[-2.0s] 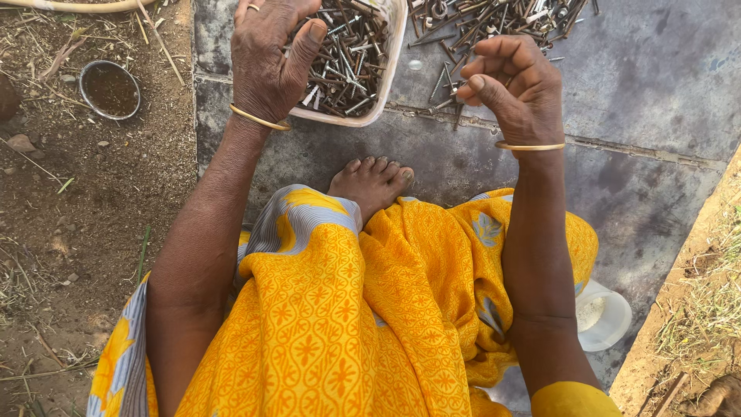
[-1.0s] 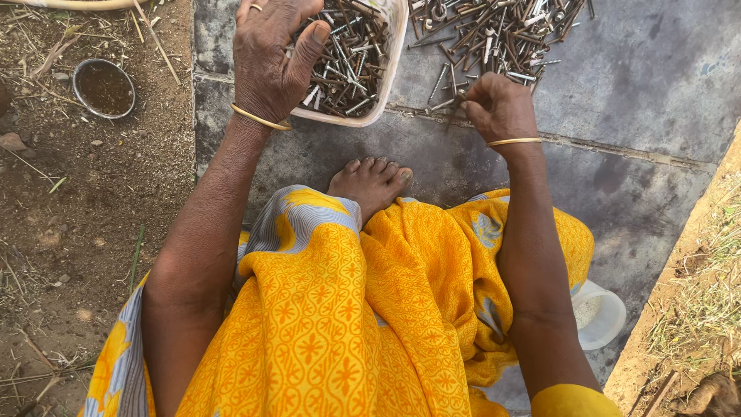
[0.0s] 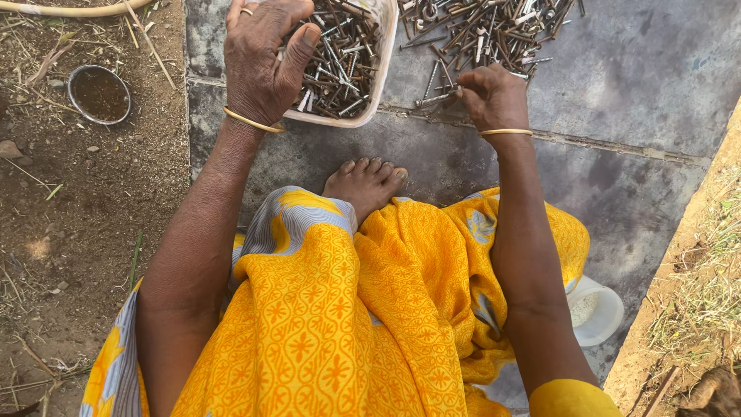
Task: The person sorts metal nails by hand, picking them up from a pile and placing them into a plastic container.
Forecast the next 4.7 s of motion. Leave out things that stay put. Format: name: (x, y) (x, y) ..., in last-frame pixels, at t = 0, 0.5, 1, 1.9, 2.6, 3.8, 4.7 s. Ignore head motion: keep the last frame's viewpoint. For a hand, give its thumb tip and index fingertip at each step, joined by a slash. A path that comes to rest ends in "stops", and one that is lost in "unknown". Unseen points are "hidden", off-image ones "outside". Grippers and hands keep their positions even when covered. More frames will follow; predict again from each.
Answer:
small grey curved magnet piece with clinging nails: hidden (461, 93) (458, 92) (425, 81) stops
right hand: (460, 94)/(461, 83) (487, 85)/(484, 79) (492, 80)/(483, 74) (444, 73)/(441, 69) (458, 88)/(462, 83) (440, 75)/(443, 76) (456, 69)/(464, 71)

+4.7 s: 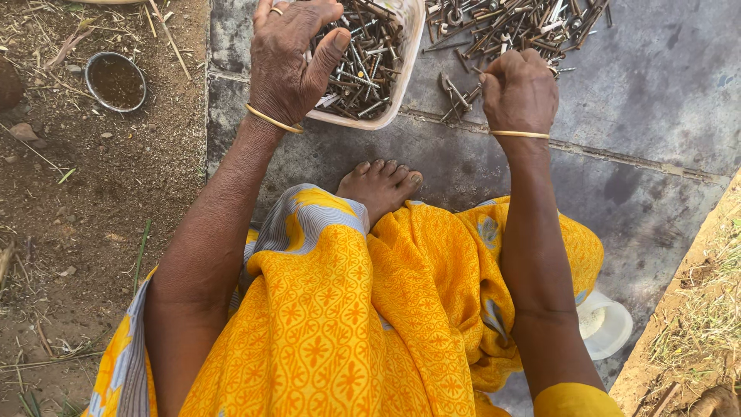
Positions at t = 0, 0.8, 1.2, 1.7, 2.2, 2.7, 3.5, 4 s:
left hand: (344, 36)/(338, 13) (344, 35)/(337, 13) (344, 36)/(338, 14) (346, 36)/(339, 14) (343, 35)/(337, 12) (343, 36)/(339, 15) (349, 37)/(341, 15) (322, 28)/outside
right hand: (480, 73)/(488, 75) (474, 88)/(478, 84) (464, 106)/(467, 99) (461, 83)/(465, 74) (448, 96)/(461, 90) (453, 90)/(461, 88) (464, 125)/(469, 120) (442, 87)/(450, 61)

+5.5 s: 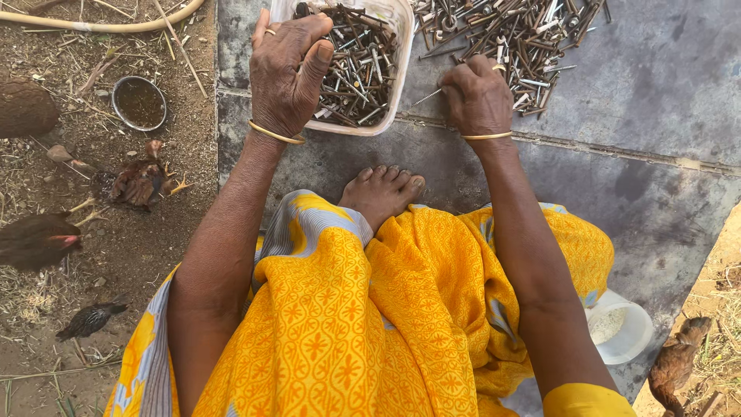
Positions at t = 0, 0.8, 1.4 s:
right hand: (447, 82)/(450, 84) (464, 75)/(471, 70) (460, 86)/(467, 78)

